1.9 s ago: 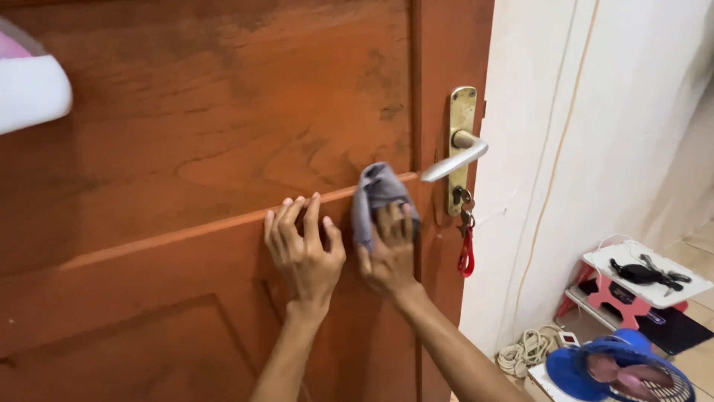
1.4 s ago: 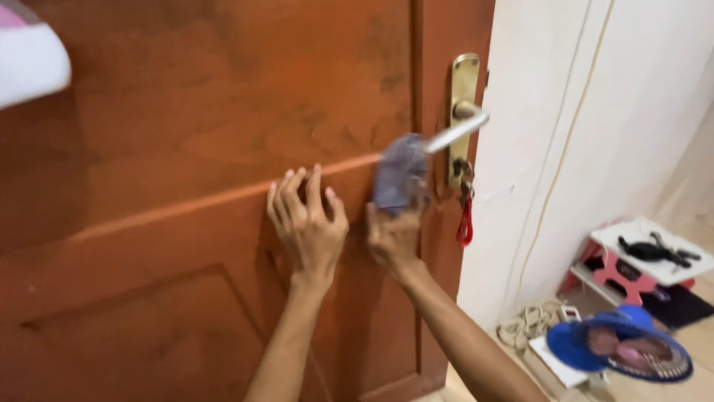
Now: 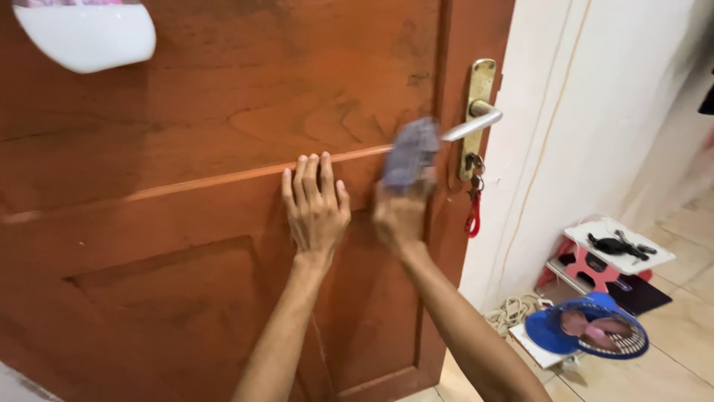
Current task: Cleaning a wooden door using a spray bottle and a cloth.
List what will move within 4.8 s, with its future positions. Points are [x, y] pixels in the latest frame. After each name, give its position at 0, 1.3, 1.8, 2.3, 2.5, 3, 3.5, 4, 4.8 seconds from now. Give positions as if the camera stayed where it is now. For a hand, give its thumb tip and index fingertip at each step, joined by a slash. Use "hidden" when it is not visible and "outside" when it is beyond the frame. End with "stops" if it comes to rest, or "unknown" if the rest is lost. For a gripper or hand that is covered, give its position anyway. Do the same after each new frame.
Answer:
grey cleaning cloth: [409, 156] [435, 184] [438, 166] [445, 154] [429, 185] [444, 166] [453, 142] [452, 167] [468, 206]
left hand: [340, 184]/[324, 155] [331, 175]/[319, 151] [331, 171]/[319, 147] [337, 173]/[324, 149] stops
right hand: [381, 186]/[395, 160] [408, 206]/[420, 184] [414, 188]/[426, 162] [420, 177]/[432, 154] [403, 206]/[422, 182] [419, 185]/[432, 159] [427, 165]/[429, 146] [424, 186]/[446, 162] [444, 219]/[446, 212]

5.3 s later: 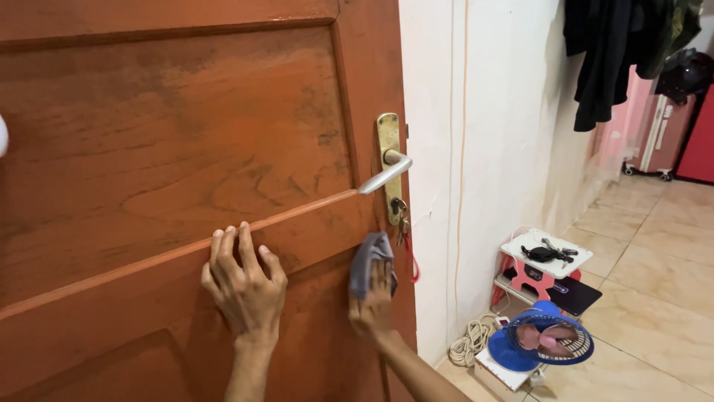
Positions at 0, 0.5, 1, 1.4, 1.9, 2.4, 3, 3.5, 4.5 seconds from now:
grey cleaning cloth: [371, 262] [357, 258] [351, 221] [318, 205] [267, 251] [239, 258] [226, 229] [216, 245] [204, 307]
left hand: [260, 247]/[243, 225] [260, 247]/[244, 227] [256, 250]/[241, 228] [253, 253]/[238, 228] [198, 275]/[180, 242] [155, 280]/[144, 261] [147, 279]/[145, 255] [148, 277]/[149, 250] [226, 299]/[212, 272]
right hand: [355, 286]/[371, 259] [340, 282]/[345, 258] [325, 249]/[325, 228] [300, 237]/[298, 210] [257, 289]/[254, 255] [231, 299]/[225, 272] [209, 268]/[207, 233] [202, 290]/[195, 253] [236, 257]/[217, 228]

